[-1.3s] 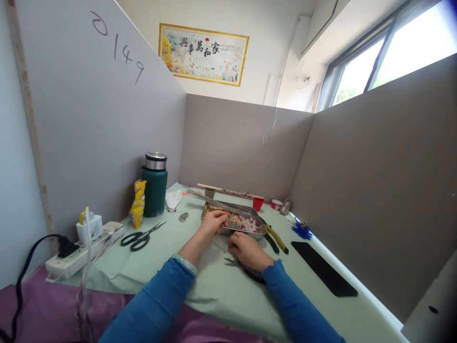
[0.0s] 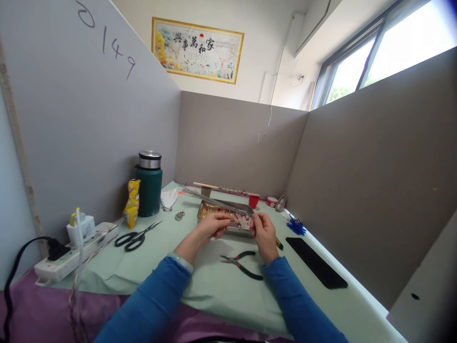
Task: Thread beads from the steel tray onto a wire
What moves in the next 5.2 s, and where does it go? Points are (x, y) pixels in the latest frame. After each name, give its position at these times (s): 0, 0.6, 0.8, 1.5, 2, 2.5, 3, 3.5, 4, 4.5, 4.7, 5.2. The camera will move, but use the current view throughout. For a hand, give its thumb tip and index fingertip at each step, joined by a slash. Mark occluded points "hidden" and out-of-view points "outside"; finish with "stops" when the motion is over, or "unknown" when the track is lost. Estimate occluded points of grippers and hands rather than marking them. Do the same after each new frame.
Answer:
thin beaded wire: (241, 220) (235, 222) (235, 222) (237, 221) (235, 223) (236, 222) (236, 221) (241, 222) (241, 228) (237, 241) (238, 232) (236, 225)
left hand: (232, 222)/(235, 221) (234, 223)/(237, 221) (234, 224)/(237, 221) (234, 225)/(237, 222) (234, 225)/(235, 225) (234, 223)/(235, 225) (236, 222)/(236, 224) (238, 228)/(243, 224) (239, 238)/(241, 242) (239, 249)/(237, 252) (238, 237)/(237, 241) (236, 225)/(235, 225)
right hand: (254, 215)/(252, 219) (239, 225)/(237, 230) (238, 225)/(237, 231) (240, 223)/(239, 227) (240, 226)/(236, 226) (242, 224)/(240, 223) (240, 223)/(237, 224) (245, 219)/(243, 223) (245, 229)/(245, 235) (240, 242)/(243, 246) (240, 230)/(242, 237) (239, 224)/(240, 226)

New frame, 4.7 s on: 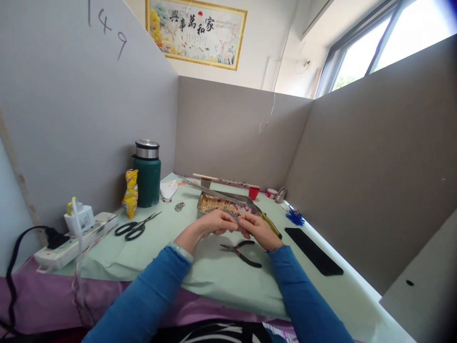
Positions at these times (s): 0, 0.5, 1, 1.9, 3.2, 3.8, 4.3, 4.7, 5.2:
thin beaded wire: (238, 222) (236, 215) (237, 216) (234, 217) (233, 217) (234, 218) (235, 216) (234, 214) (235, 212)
left hand: (238, 227)/(237, 231) (236, 215)/(235, 216) (236, 216)/(236, 217) (234, 215)/(235, 213) (233, 218)/(235, 215) (234, 218)/(234, 215) (232, 218)/(232, 216) (233, 213)/(230, 216) (235, 214)/(232, 219)
right hand: (241, 220)/(242, 227) (239, 215)/(240, 217) (240, 215)/(241, 219) (233, 224)/(237, 234) (232, 222)/(235, 228) (236, 220)/(238, 227) (238, 221)/(238, 227) (241, 215)/(236, 223) (237, 215)/(235, 212)

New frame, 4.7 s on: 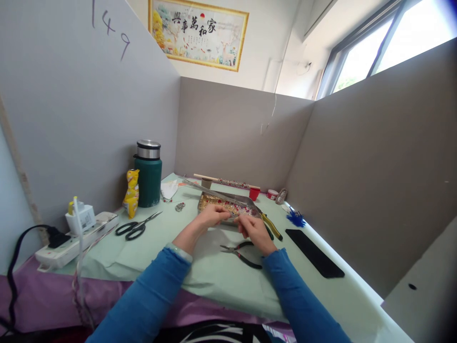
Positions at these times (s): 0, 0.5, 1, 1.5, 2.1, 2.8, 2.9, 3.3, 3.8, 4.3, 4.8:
thin beaded wire: (235, 215) (235, 213) (237, 215) (243, 211) (245, 213) (240, 208) (239, 209) (236, 213) (241, 214) (238, 216) (237, 215)
left hand: (233, 214)/(230, 217) (236, 215)/(233, 220) (235, 219)/(236, 219) (234, 213)/(233, 214) (236, 214)/(234, 216) (232, 206)/(232, 206) (233, 207)/(234, 208) (235, 211)/(235, 212) (238, 219)/(238, 218) (239, 222)/(238, 222) (239, 221)/(237, 221)
right hand: (242, 216)/(236, 224) (238, 216)/(236, 213) (241, 214)/(239, 214) (269, 204)/(266, 205) (264, 204)/(261, 204) (249, 211)/(247, 217) (246, 212)/(245, 219) (236, 219)/(236, 222) (247, 210)/(244, 213) (241, 213)/(238, 217) (239, 214)/(236, 214)

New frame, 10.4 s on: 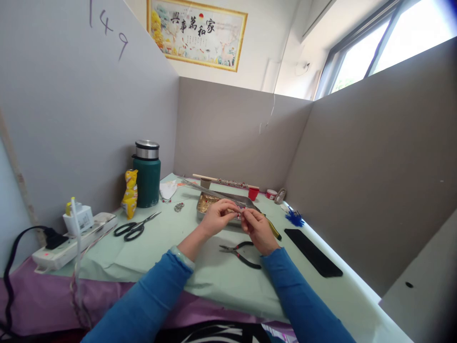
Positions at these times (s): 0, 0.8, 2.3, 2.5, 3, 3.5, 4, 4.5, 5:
left hand: (238, 213)/(240, 212) (236, 214)/(241, 213) (239, 217)/(238, 219) (243, 219)/(243, 224) (239, 214)/(237, 218) (240, 216)/(238, 224) (239, 215)/(236, 220) stops

